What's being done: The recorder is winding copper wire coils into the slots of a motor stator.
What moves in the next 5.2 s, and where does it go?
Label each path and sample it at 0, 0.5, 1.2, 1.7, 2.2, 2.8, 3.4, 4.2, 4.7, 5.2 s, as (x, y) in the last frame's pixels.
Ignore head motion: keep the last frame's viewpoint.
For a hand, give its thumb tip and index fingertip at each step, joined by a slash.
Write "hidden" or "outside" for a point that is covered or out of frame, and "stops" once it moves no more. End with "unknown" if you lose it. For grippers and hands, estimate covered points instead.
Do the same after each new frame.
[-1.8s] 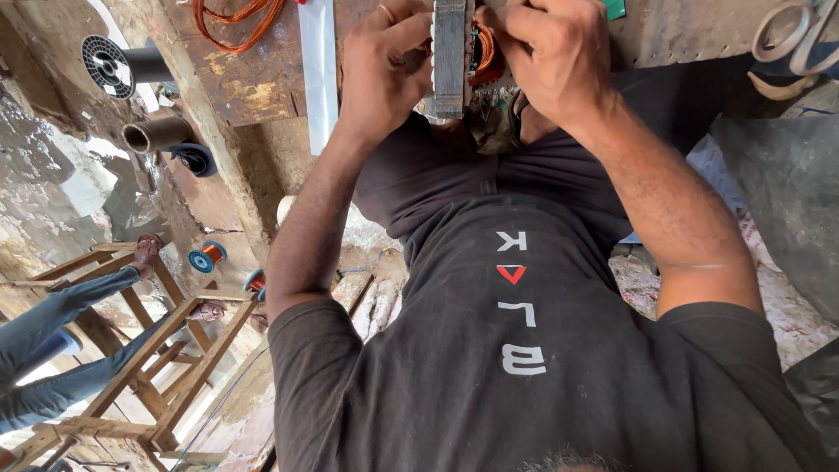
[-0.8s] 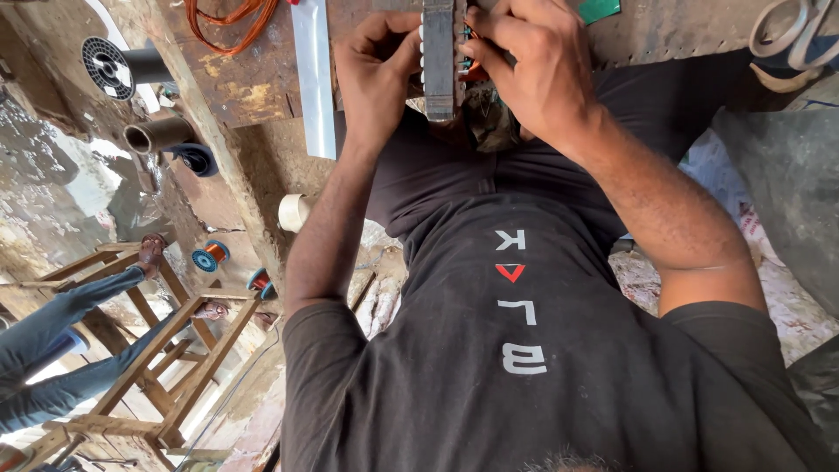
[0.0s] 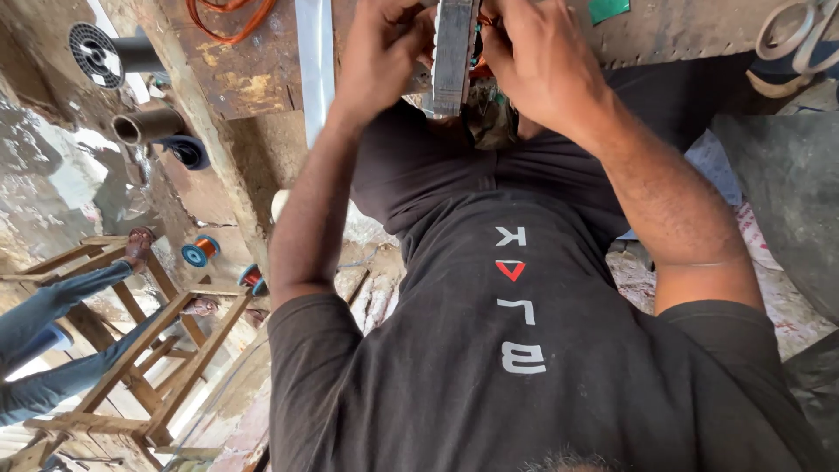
small white insulation paper piece: hidden hidden hidden hidden hidden hidden hidden (643, 10) (644, 16) (609, 64)
left hand: (433, 18)/(453, 9) (423, 3)/(427, 2) (441, 35)/(458, 28) (454, 40)/(454, 11) (442, 36)/(448, 11) (426, 13)/(432, 12) (437, 22)/outside (459, 36)/outside (510, 148)/(503, 143) (564, 165)/(562, 151)
right hand: (491, 33)/(492, 23) (530, 23)/(499, 4) (514, 56)/(514, 32) (497, 31)/(504, 28) (505, 22)/(497, 12) (482, 38)/(491, 19) (493, 36)/(500, 2) (601, 64)/(655, 10) (660, 43)/(660, 19) unknown

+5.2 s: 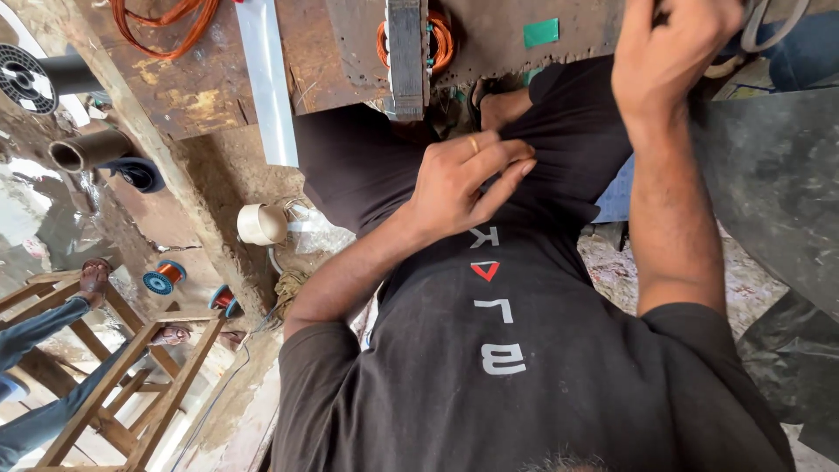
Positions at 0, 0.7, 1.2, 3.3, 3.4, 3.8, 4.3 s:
motor stator with copper windings: (406, 55) (406, 55) (415, 62) (409, 62) (410, 64) (404, 66) (399, 71)
small white insulation paper piece: (563, 65) (514, 144) (444, 23) hidden hidden hidden hidden
left hand: (528, 166)/(524, 152) (500, 154)/(499, 134) (349, 20)/(343, 4) (382, 31)/(394, 20) (383, 34)/(395, 25) (377, 44)/(395, 26) (367, 41)/(374, 28)

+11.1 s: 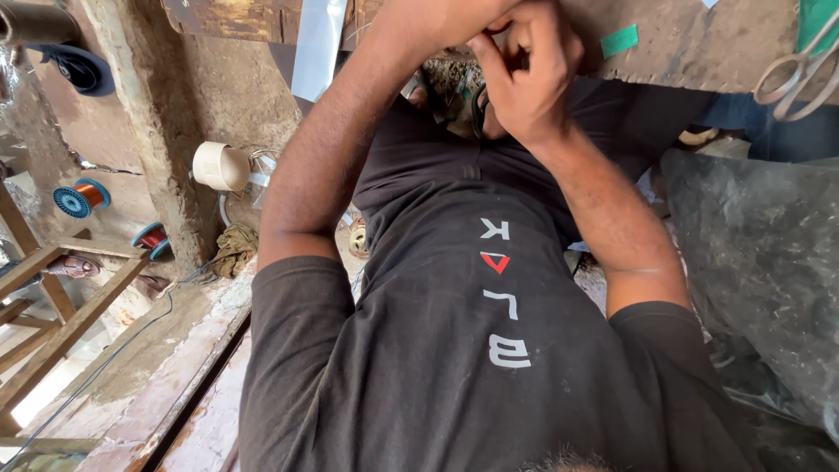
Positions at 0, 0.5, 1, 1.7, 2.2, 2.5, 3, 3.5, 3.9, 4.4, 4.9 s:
right hand: (468, 42)/(500, 25) (493, 36)/(494, 25) (521, 55)/(540, 9) (502, 53)/(541, 54) (519, 41)/(554, 24) unknown

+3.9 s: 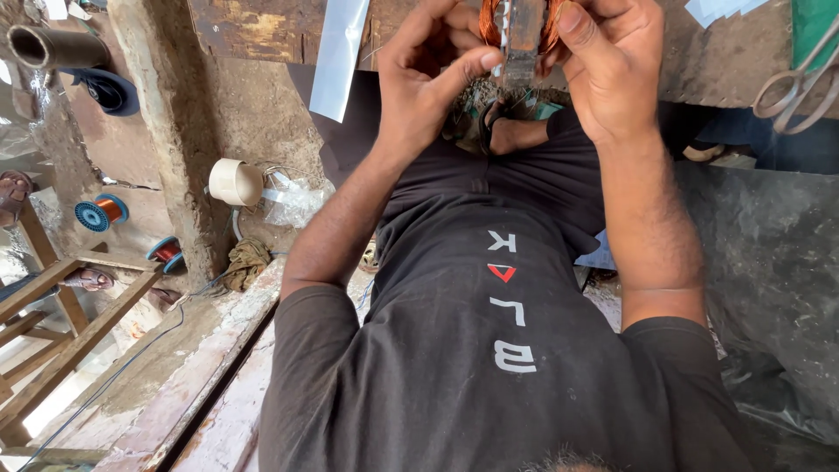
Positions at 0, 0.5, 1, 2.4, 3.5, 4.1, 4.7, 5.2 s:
left hand: (491, 58)/outside (492, 53)/(478, 8) (482, 46)/(472, 11) (501, 40)/(472, 40) (471, 3)/(486, 25) (484, 6)/(493, 20) (474, 1)/(487, 20) outside/(477, 12)
right hand: (571, 12)/(559, 15) (573, 16)/(559, 7) (572, 17)/(557, 10) (572, 14)/(554, 13) (568, 17)/(559, 30) (568, 35)/(558, 19) (578, 39)/(574, 19) (691, 67)/(703, 58)

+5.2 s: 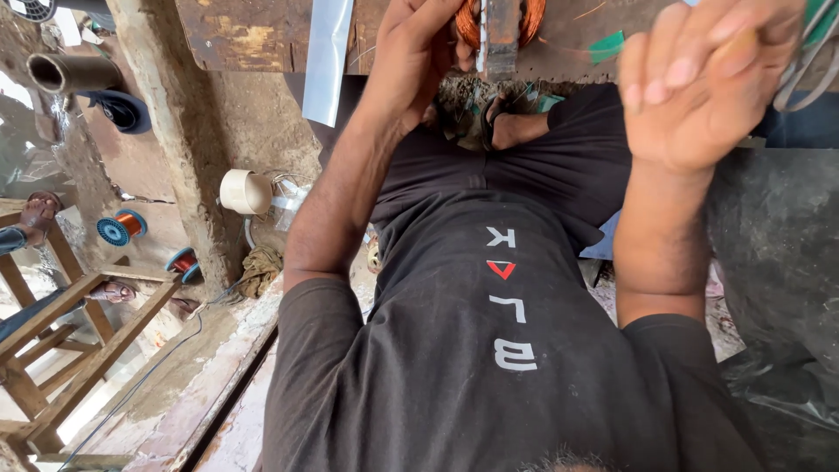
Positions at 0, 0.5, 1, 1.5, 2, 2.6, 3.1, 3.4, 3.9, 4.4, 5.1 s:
motor stator with copper windings: (501, 29) (500, 35) (489, 31) (477, 27) stops
oval copper wire coil: hidden hidden hidden hidden hidden hidden (333, 87) (410, 161) (488, 147) (501, 156) (525, 145)
small green insulation paper piece: (606, 47) (609, 49) (612, 50) (613, 13) outside outside outside hidden hidden hidden hidden
left hand: outside/(458, 16) (527, 78)/(508, 19) unknown
right hand: (668, 55)/(680, 45) (573, 55)/(580, 48) (588, 48)/(594, 18) (531, 49)/outside (579, 35)/(595, 1) (573, 34)/(591, 1) (590, 70)/(600, 46) (459, 149)/(464, 98) (531, 115)/(527, 98) (542, 116)/(534, 103) (568, 103)/(559, 97)

